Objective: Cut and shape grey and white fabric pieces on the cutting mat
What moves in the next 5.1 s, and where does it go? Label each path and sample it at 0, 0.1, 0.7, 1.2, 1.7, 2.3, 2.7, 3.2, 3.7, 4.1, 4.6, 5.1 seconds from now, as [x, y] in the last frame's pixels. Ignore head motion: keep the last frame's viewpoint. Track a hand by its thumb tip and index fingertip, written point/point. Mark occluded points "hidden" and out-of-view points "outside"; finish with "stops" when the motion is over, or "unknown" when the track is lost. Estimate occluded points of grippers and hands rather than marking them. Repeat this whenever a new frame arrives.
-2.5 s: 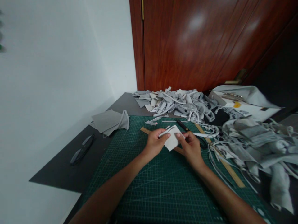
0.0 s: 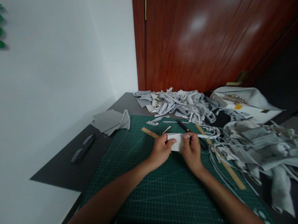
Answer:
off-white rectangular fabric piece: [176, 142] [177, 141] [174, 142] [174, 141] [173, 151] [174, 143] [173, 142] [174, 142] [171, 138] [173, 150] [177, 136] [173, 139]
left hand: [176, 140]/[175, 141] [175, 139]/[172, 143] [172, 132]/[174, 138] [173, 133]/[174, 135] [178, 140]/[171, 148] [174, 135]/[172, 134] [172, 133]/[170, 136] [174, 133]/[172, 138] [169, 129]/[166, 134] [175, 139]/[170, 142] [168, 127]/[172, 136] [173, 133]/[173, 135]
right hand: [186, 135]/[184, 137] [186, 135]/[184, 137] [183, 135]/[183, 137] [182, 135]/[182, 137] [174, 139]/[176, 138] [177, 138]/[177, 139] [177, 138]/[176, 137] [178, 138]/[181, 129] [178, 147]/[175, 132] [176, 147]/[171, 143] [172, 140]/[171, 137] [167, 144]/[169, 137]

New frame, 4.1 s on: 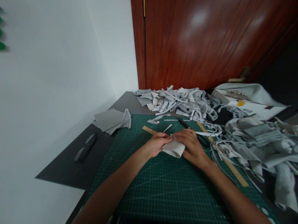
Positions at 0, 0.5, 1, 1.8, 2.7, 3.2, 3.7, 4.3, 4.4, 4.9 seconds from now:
off-white rectangular fabric piece: [174, 148] [178, 134] [174, 137] [175, 145] [176, 144] [176, 144] [176, 144] [175, 140] [175, 140] [173, 133]
left hand: [176, 138]/[170, 140] [169, 126]/[173, 134] [174, 131]/[173, 134] [177, 134]/[174, 140] [176, 131]/[173, 141] [177, 133]/[172, 142] [176, 132]/[172, 141] [179, 138]/[176, 138] [178, 138]/[176, 137] [175, 131]/[174, 133]
right hand: [177, 145]/[171, 141] [172, 138]/[172, 135] [168, 143]/[170, 135] [177, 135]/[178, 136] [181, 132]/[180, 138] [179, 134]/[179, 138] [181, 134]/[180, 136] [181, 134]/[181, 141] [181, 133]/[182, 141] [178, 133]/[178, 139]

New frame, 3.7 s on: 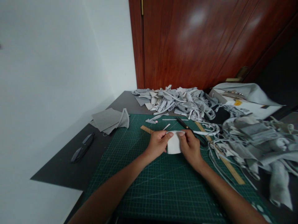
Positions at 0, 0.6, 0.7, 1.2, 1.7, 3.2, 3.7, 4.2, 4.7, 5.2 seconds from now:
off-white rectangular fabric piece: [174, 143] [173, 140] [173, 140] [171, 133] [171, 133] [198, 117] [223, 132] [258, 152] stops
grey fabric piece with curled edges: [124, 119] [124, 119] [124, 119] [124, 119] [124, 119] [124, 119] [122, 117] [136, 124] [145, 128] [168, 142]
left hand: [174, 131]/[170, 141] [176, 138]/[174, 137] [176, 137]/[174, 137] [173, 130]/[172, 132] [171, 129]/[173, 135] [138, 118]/[134, 118] [126, 123]/[123, 123] [134, 118]/[136, 117] [149, 121]/[149, 120] [151, 122]/[163, 123]
right hand: [179, 133]/[178, 136] [179, 133]/[179, 140] [179, 132]/[179, 141] [176, 133]/[176, 138] [174, 136]/[171, 136] [201, 121]/[202, 120] unknown

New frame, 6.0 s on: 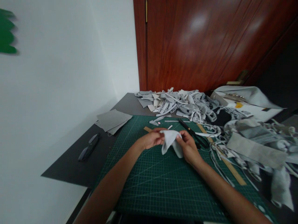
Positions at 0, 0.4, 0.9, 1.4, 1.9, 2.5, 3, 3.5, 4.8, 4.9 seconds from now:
grey fabric piece with curled edges: [171, 141] [172, 138] [171, 139] [169, 137] [168, 137] [167, 137] [169, 137] [169, 138] [172, 131] [173, 133]
left hand: [169, 133]/[171, 134] [173, 137]/[171, 136] [169, 133]/[166, 130] [162, 131]/[158, 127] [158, 128]/[157, 126] [160, 125]/[157, 125] [159, 128]/[157, 130] [157, 129]/[160, 130] [168, 131]/[168, 129] [172, 132]/[170, 133]
right hand: [175, 135]/[176, 137] [173, 138]/[173, 136] [178, 137]/[178, 132] [179, 137]/[184, 136] [178, 138]/[184, 138] [180, 136]/[183, 137] [184, 132]/[186, 135] [177, 134]/[181, 133] [176, 134]/[177, 135] [174, 136]/[175, 134]

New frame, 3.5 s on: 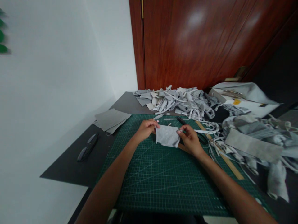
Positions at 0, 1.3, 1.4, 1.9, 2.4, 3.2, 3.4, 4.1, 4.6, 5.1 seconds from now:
grey fabric piece with curled edges: [168, 136] [171, 129] [172, 131] [173, 135] [174, 133] [174, 133] [173, 132] [171, 129] stops
left hand: [156, 127]/[159, 129] [167, 129]/[167, 127] [171, 130]/[169, 131] [174, 132]/[167, 127] [164, 125]/[165, 126] [167, 123]/[162, 130] [168, 124]/[160, 130] [167, 124]/[159, 123] [164, 124]/[159, 125] [161, 122]/[157, 122]
right hand: [176, 131]/[180, 131] [175, 132]/[176, 133] [173, 134]/[174, 132] [176, 131]/[178, 134] [179, 129]/[182, 133] [187, 126]/[188, 129] [185, 127]/[187, 128] [189, 125]/[191, 124] [185, 126]/[188, 124] [187, 125]/[191, 124]

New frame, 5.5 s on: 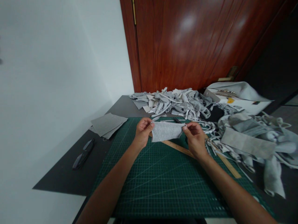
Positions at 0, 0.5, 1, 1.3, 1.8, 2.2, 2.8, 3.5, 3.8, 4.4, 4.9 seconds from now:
grey fabric piece with curled edges: [166, 131] [165, 130] [166, 129] [166, 129] [166, 130] [166, 130] [167, 129] [179, 144] [176, 138] [166, 133] [164, 130]
left hand: [155, 124]/[151, 123] [154, 124]/[151, 124] [154, 122]/[150, 123] [154, 123]/[150, 124] [155, 125]/[150, 125] [157, 126]/[152, 126] [154, 123]/[151, 123] [169, 140]/[166, 139] [166, 136]/[162, 134] [158, 127]/[152, 127] [153, 122]/[150, 123]
right hand: [183, 127]/[186, 127] [182, 127]/[184, 128] [183, 127]/[184, 127] [182, 127]/[184, 127] [182, 127]/[184, 126] [182, 127]/[184, 126] [182, 127]/[185, 126] [187, 130]/[187, 131] [191, 129]/[192, 130] [184, 129]/[186, 129] [182, 129]/[184, 129]

